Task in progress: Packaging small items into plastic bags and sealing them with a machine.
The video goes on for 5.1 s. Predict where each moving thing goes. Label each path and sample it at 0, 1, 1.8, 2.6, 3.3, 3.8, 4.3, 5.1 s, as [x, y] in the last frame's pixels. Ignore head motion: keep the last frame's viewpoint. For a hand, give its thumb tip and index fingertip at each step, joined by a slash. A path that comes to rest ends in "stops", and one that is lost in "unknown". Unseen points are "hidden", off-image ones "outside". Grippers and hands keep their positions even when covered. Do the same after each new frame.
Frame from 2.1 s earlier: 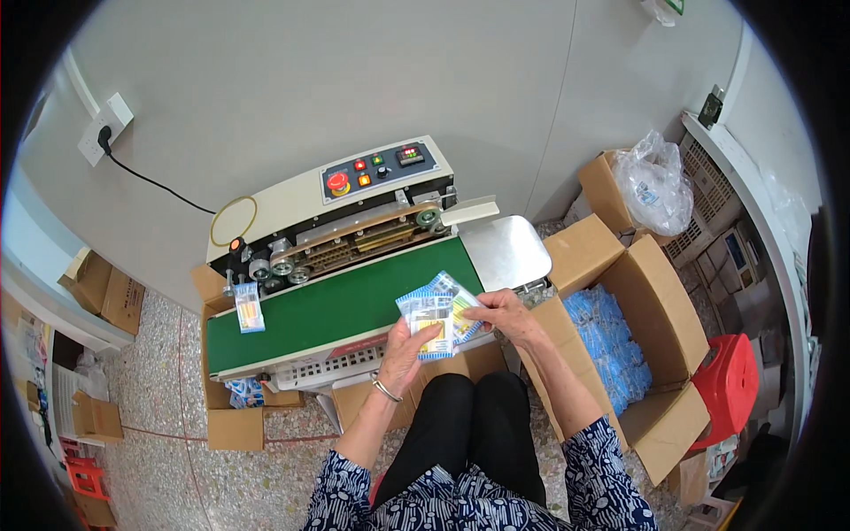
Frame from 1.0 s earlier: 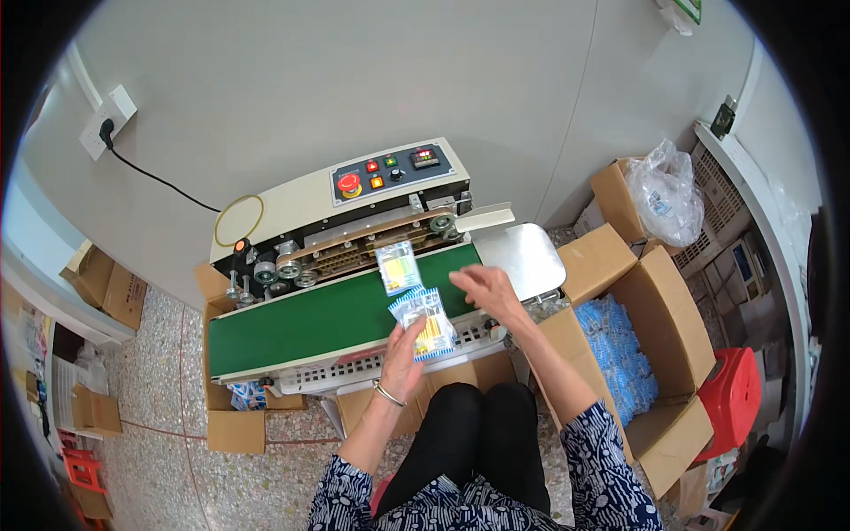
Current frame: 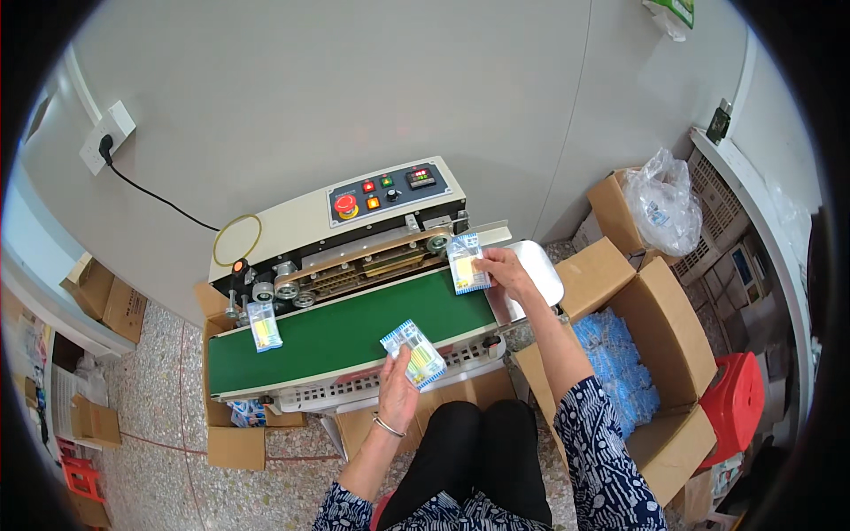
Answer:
blue-edged packet with yellow contents: [466, 263] [332, 307] [332, 307] hidden hidden hidden hidden hidden
blue-edged packet with yellow contents: [414, 354] [481, 262] [399, 279] [399, 279] hidden hidden hidden hidden
handful of blue-edged packets: hidden hidden hidden hidden [583, 441] [616, 431] [583, 476] [533, 477]
left hand: [404, 348]/[406, 338] [476, 404]/[477, 387] [486, 426]/[490, 414] [480, 430]/[485, 413] [485, 430]/[487, 413] [494, 427]/[499, 411] [569, 492]/[586, 458] [548, 506]/[558, 475]
right hand: [475, 261]/[474, 265] [487, 265]/[485, 267] [433, 270]/[444, 265] [608, 429]/[613, 426] [581, 454]/[581, 440] [627, 431]/[624, 429] [600, 478]/[600, 466] [550, 473]/[528, 469]

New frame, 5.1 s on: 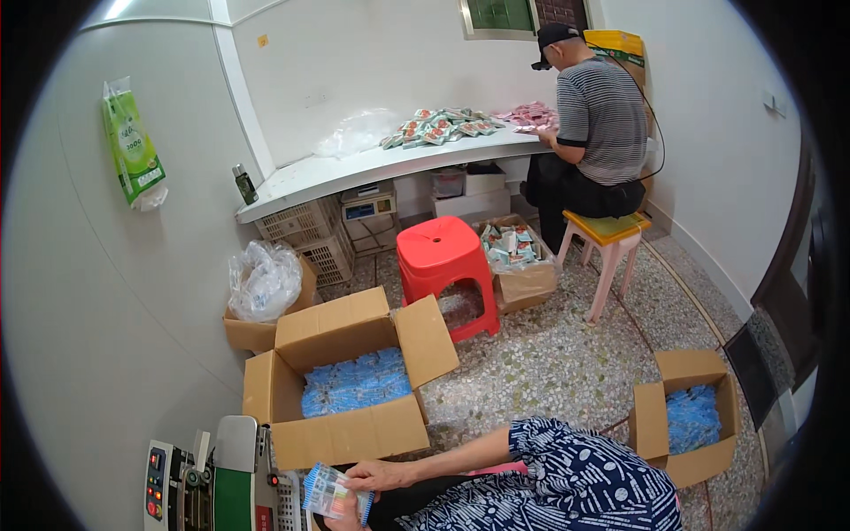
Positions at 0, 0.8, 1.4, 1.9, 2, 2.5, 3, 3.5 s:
handful of blue-edged packets: [335, 495] [334, 498] [333, 492] [319, 508] [313, 505] [298, 521] [297, 526] outside
blue-edged packet with orange contents: hidden hidden hidden [314, 466] [305, 465] [237, 446] [206, 452] [203, 465]
left hand: [353, 493]/[335, 479] [347, 504]/[341, 495] [338, 503]/[337, 495] [334, 501]/[325, 496] [328, 501]/[313, 495] [306, 519]/[294, 516] [307, 524]/[296, 520] [309, 529]/[300, 526]
right hand: [343, 481]/[347, 493] [346, 491]/[355, 492] [341, 480]/[341, 488] [331, 476]/[330, 483] [326, 475]/[327, 480] [271, 447]/[275, 451] [229, 454]/[233, 454] [224, 469]/[228, 464]

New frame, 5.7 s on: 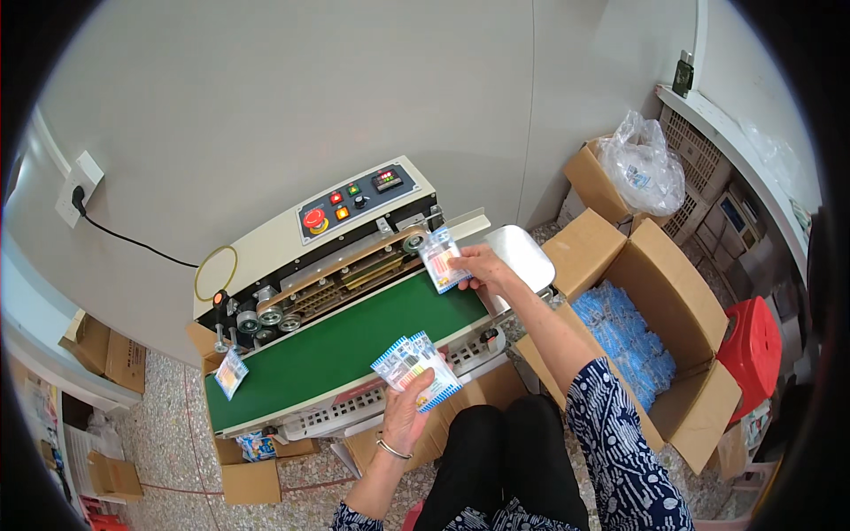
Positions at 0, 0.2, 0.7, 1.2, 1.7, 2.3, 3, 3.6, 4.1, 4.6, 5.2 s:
handful of blue-edged packets: [417, 370] [422, 357] [415, 334] [407, 330] [398, 334] [412, 346] [405, 325] [428, 328] [440, 345] [457, 285] [449, 261]
blue-edged packet with orange contents: [444, 260] [415, 277] [344, 314] [344, 314] [344, 314] [344, 314] hidden hidden hidden hidden hidden
blue-edged packet with orange contents: hidden hidden hidden [442, 304] [464, 266] [433, 265] [338, 316] [338, 316] [338, 316] hidden hidden
blue-edged packet with orange contents: hidden hidden hidden hidden hidden hidden [439, 316] [460, 257] [285, 360] stops
left hand: [432, 374]/[426, 350] [435, 361]/[429, 339] [425, 333]/[418, 317] [423, 327]/[417, 312] [408, 331]/[405, 317] [421, 344]/[417, 332] [418, 317]/[419, 303] [399, 331]/[399, 316] [405, 344]/[410, 332] [416, 337]/[413, 321] [493, 426]/[492, 413]
right hand: [449, 260]/[448, 265] [426, 273]/[433, 278] [444, 321]/[443, 333] [454, 312]/[446, 322] [475, 272]/[471, 281] [440, 265]/[441, 273] [445, 319]/[442, 321] [470, 255]/[467, 262] [435, 269]/[446, 269] [463, 286]/[461, 286] [443, 265]/[456, 259]

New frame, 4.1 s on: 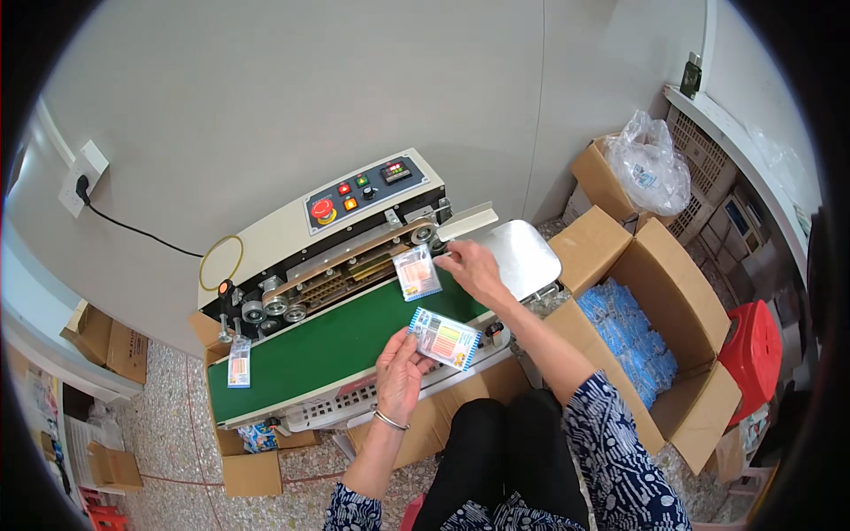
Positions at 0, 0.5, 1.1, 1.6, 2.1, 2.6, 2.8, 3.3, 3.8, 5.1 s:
handful of blue-edged packets: [445, 339] [464, 279] [455, 255] [485, 331] [485, 331] hidden hidden hidden hidden hidden
bundle of blue-edged packets: hidden hidden hidden hidden hidden hidden hidden [560, 332] [554, 329] [567, 465]
left hand: [408, 338]/[413, 326] [419, 330]/[416, 314] [493, 422]/[493, 408] [476, 422]/[477, 407] [467, 420]/[463, 405] [467, 422]/[464, 405] [469, 423]/[465, 406] [469, 426]/[466, 410] [470, 426]/[471, 410] [535, 480]/[536, 390]
right hand: [439, 263]/[449, 263] [467, 281]/[465, 280] [446, 259]/[460, 254] [629, 313]/[634, 307] [628, 415]/[630, 401] [578, 356]/[586, 343] [557, 348]/[566, 326] [553, 351]/[543, 329] [543, 341]/[536, 334] [568, 466]/[538, 454]

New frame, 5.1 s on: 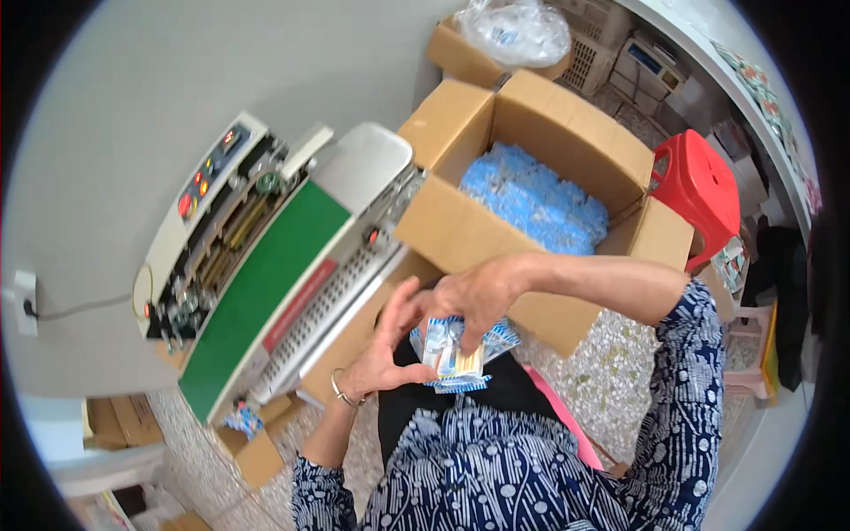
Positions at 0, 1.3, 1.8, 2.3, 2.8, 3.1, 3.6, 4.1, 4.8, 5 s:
bundle of blue-edged packets: [465, 352] [412, 438] stops
blue-edged packet with yellow contents: [456, 350] [435, 388] [439, 386] [436, 383] [425, 358] [415, 364] [405, 371] [411, 369] [457, 320] [437, 306]
left hand: [438, 376]/[408, 280] [426, 379]/[428, 373] [432, 346]/[428, 340] [450, 340]/[443, 325] [430, 359]/[427, 339] [424, 361]/[419, 338] [401, 364]/[407, 354] [397, 348]/[408, 353] [425, 404]/[405, 389] [428, 402]/[408, 387]
right hand: [471, 353]/[435, 346] [450, 410]/[442, 364] [445, 396]/[447, 401] [448, 399]/[457, 408] [441, 375]/[444, 379] [442, 369]/[439, 373] [435, 373]/[434, 372] [431, 379]/[439, 387] [476, 324]/[483, 338] [455, 316]/[462, 328]

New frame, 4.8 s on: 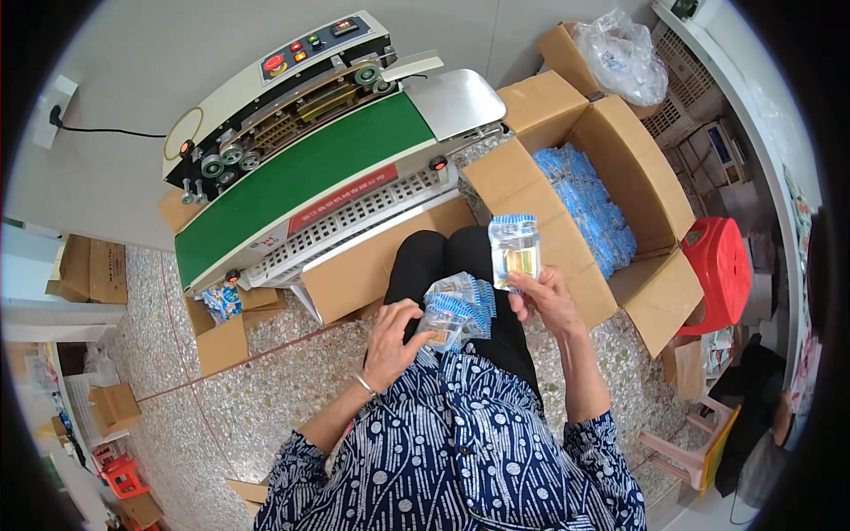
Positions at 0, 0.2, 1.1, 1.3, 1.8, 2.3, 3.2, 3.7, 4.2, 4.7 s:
blue-edged packet with yellow contents: [515, 251] [502, 232] [501, 251] [503, 244] [425, 123] [402, 82] [313, 123] stops
small stack of blue-edged packets: [440, 332] [441, 330] [455, 340] [439, 330] [402, 281] [392, 283] [364, 189] [370, 176] [368, 209] [381, 212]
blue-edged packet with orange contents: hidden hidden hidden hidden hidden hidden hidden [396, 155] [408, 90] [361, 116]
left hand: [430, 333]/[418, 310] [431, 333]/[418, 311] [452, 353]/[453, 337] [438, 326]/[439, 316] [391, 271]/[396, 263] [382, 274]/[386, 268] [354, 183]/[355, 173] [365, 165]/[361, 152] [356, 206]/[353, 195] [369, 207]/[367, 196]
right hand: [514, 271]/[514, 287] [499, 256]/[499, 270] [500, 273]/[501, 292] [500, 264]/[501, 283] [426, 147]/[429, 157] [402, 99]/[405, 106] [372, 133]/[391, 150] [399, 162]/[397, 167] [407, 97]/[409, 102] [362, 117]/[376, 113]

